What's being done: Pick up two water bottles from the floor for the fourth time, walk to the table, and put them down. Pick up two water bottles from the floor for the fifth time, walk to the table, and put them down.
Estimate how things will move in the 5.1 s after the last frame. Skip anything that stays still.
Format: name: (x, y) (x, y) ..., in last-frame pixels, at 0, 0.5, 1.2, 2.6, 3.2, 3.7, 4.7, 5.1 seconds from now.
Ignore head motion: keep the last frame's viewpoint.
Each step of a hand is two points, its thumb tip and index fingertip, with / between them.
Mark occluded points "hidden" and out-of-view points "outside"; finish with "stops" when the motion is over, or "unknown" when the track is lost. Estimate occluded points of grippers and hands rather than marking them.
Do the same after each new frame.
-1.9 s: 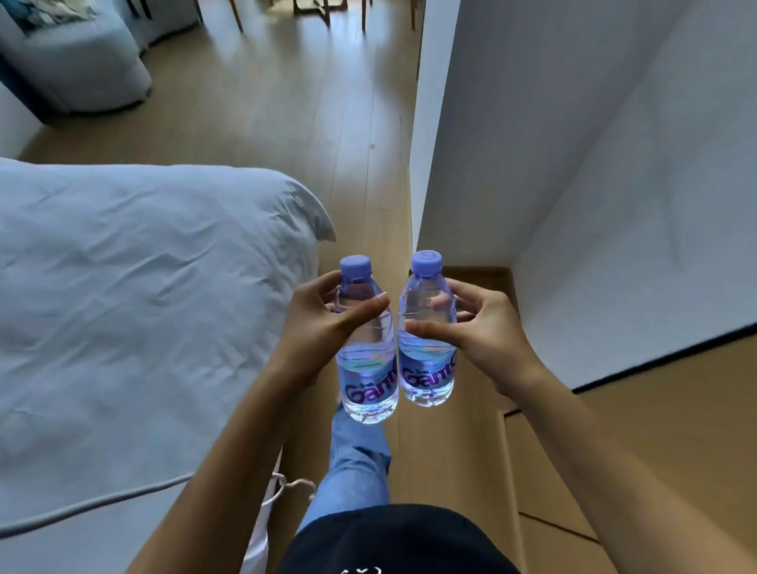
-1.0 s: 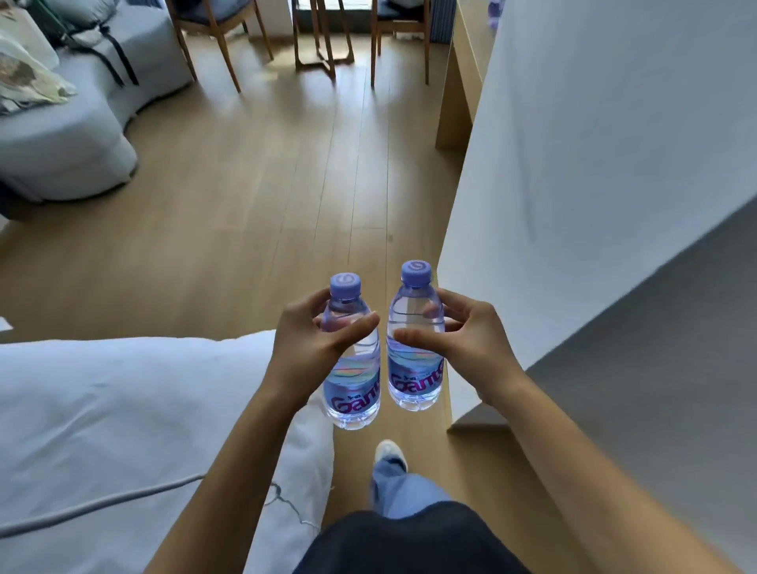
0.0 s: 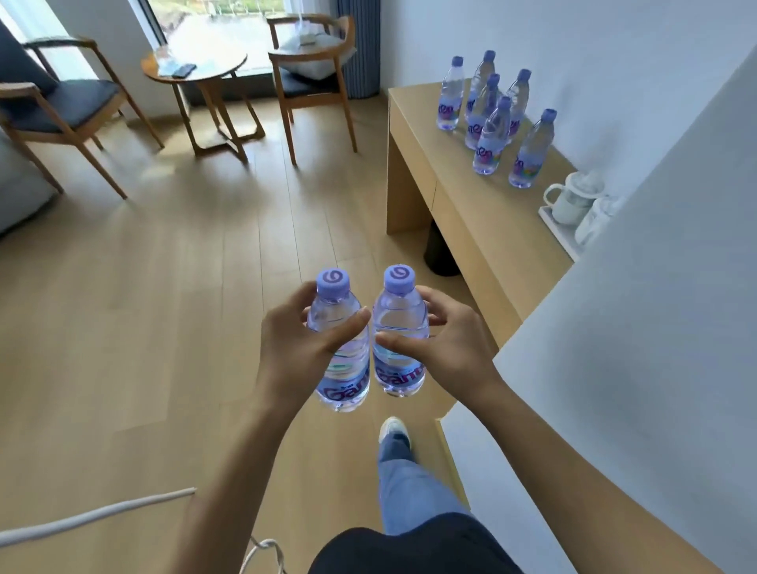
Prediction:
clear water bottle with purple cap: (339, 342) (355, 131) (370, 45) (423, 32) (426, 29) (414, 10) hidden hidden
clear water bottle with purple cap: (400, 333) (394, 136) (400, 61) (438, 40) (440, 45) (426, 15) hidden hidden
left hand: (366, 314)/(349, 297) (374, 120)/(365, 109) (388, 47)/(382, 40) (432, 45)/(430, 41) (434, 48)/(440, 33) (435, 41)/(445, 25) (365, 384)/(386, 403) outside
right hand: (377, 336)/(395, 298) (379, 145)/(397, 121) (391, 71)/(410, 61) (431, 58)/(445, 49) (433, 59)/(459, 62) (429, 45)/(452, 39) (320, 418)/(311, 474) outside

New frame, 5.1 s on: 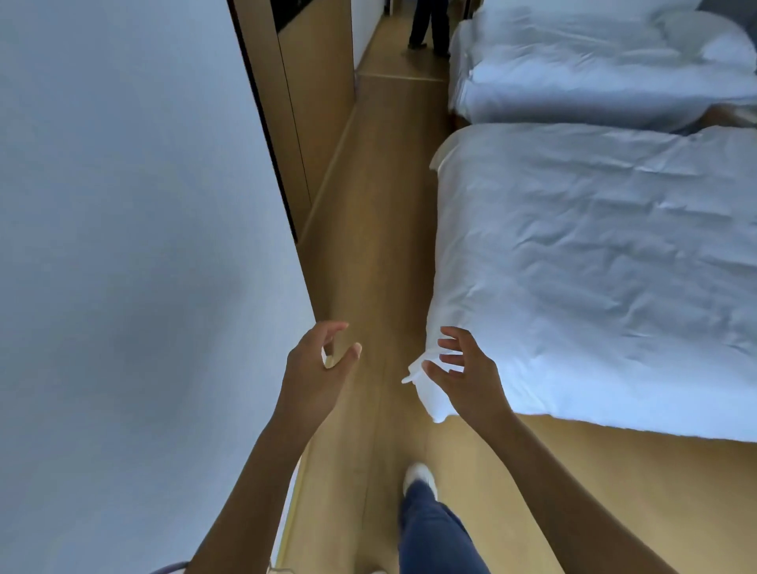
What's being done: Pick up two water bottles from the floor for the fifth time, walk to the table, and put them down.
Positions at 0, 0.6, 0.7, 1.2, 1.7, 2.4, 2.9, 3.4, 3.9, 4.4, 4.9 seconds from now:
left hand: (359, 341)/(351, 324) (386, 136)/(379, 130) (386, 124)/(380, 118) (382, 60)/(379, 58) (393, 23)/(390, 22) outside outside outside outside outside outside
right hand: (422, 360)/(439, 330) (423, 158)/(432, 149) (420, 145)/(428, 137) (410, 83)/(417, 83) (420, 41)/(425, 40) (413, 4)/(416, 2) outside outside outside outside outside

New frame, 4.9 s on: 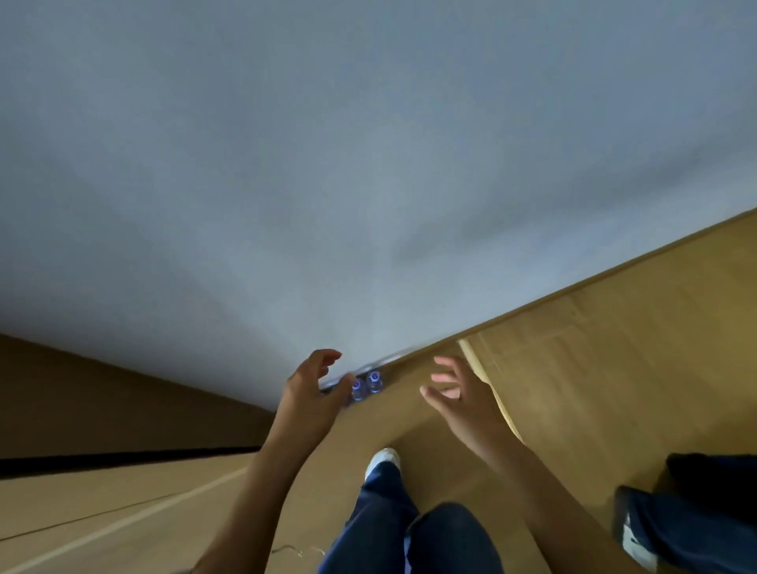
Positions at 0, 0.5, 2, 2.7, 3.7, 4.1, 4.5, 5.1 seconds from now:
clear water bottle with purple cap: (357, 388) (357, 388) (361, 388) (348, 396) outside hidden hidden hidden
clear water bottle with purple cap: (375, 381) (375, 381) (379, 379) (370, 382) outside hidden hidden hidden
left hand: (349, 375)/(341, 353) (351, 381)/(342, 371) (370, 389)/(364, 384) (358, 395)/(346, 387) unknown
right hand: (424, 386)/(431, 359) (414, 364)/(416, 342) (374, 392)/(372, 377) (363, 399)/(362, 375) outside unknown

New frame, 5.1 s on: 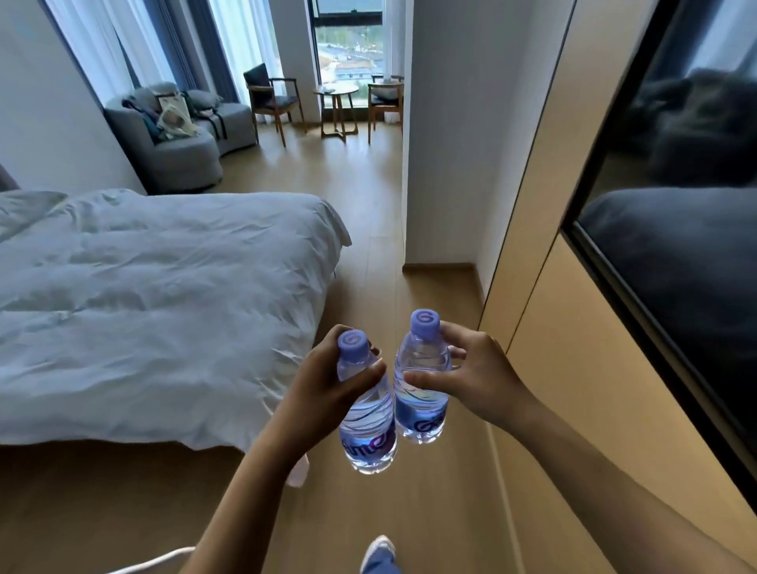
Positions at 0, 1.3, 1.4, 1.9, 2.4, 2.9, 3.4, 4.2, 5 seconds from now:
clear water bottle with purple cap: (364, 402) (337, 128) (336, 119) (344, 98) (345, 84) (354, 73) (372, 67) (410, 75) (423, 89)
clear water bottle with purple cap: (422, 378) (356, 123) (354, 116) (359, 94) (359, 80) (366, 71) (383, 65) (419, 73) (429, 87)
left hand: (380, 365)/(370, 356) (341, 101)/(334, 98) (340, 93)/(334, 91) (347, 75)/(342, 75) (348, 64)/(344, 65) (357, 56)/(353, 56) (375, 52)/(372, 51) (413, 64)/(411, 61) (426, 79)/(426, 74)
right hand: (406, 376)/(412, 330) (349, 113)/(353, 106) (347, 107)/(352, 101) (353, 85)/(357, 81) (353, 72)/(357, 69) (361, 64)/(365, 61) (379, 59)/(383, 56) (415, 67)/(420, 63) (425, 83)/(431, 78)

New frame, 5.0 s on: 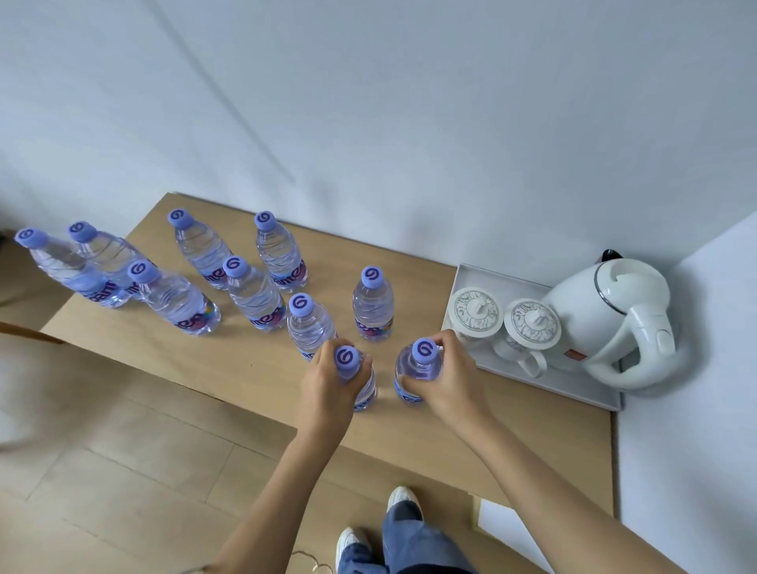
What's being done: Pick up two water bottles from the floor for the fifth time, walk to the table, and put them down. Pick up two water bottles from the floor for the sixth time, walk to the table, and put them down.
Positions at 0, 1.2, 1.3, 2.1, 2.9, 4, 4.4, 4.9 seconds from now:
left hand: (368, 360)/(355, 353) (377, 451)/(350, 409) (395, 495)/(368, 445) outside unknown
right hand: (401, 382)/(423, 353) (440, 466)/(478, 407) (453, 506)/(497, 447) outside unknown

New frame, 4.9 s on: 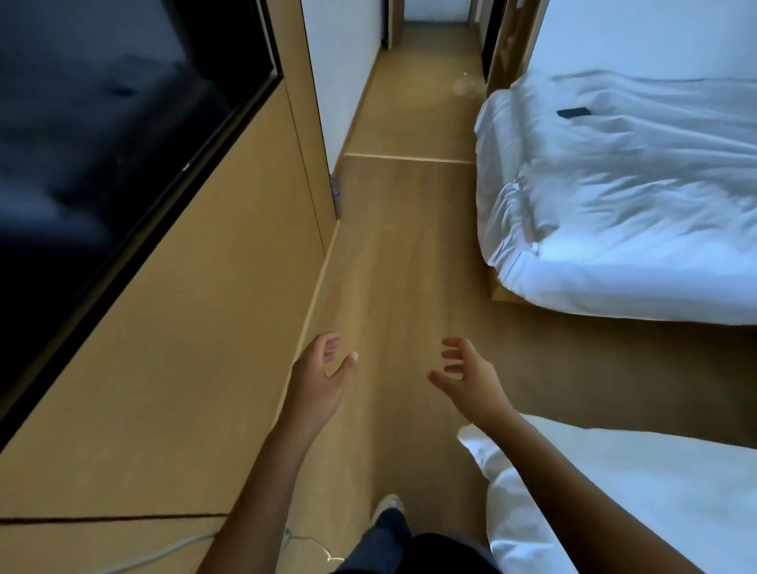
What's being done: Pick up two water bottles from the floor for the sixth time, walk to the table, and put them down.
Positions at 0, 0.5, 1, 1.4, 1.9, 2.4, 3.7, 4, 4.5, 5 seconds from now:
left hand: (354, 353)/(345, 335) (375, 181)/(366, 174) (378, 99)/(371, 96) (366, 58)/(361, 56) (356, 37)/(351, 37) (324, 48)/(317, 52) (332, 160)/(327, 164) (331, 182)/(326, 185) (334, 189)/(324, 189) (334, 183)/(328, 183)
right hand: (427, 371)/(442, 342) (425, 196)/(434, 184) (411, 110)/(417, 102) (398, 67)/(403, 62) (384, 42)/(384, 38) (347, 43)/(344, 41) (339, 151)/(332, 150) (337, 176)/(329, 173) (337, 189)/(329, 186) (338, 182)/(331, 179)

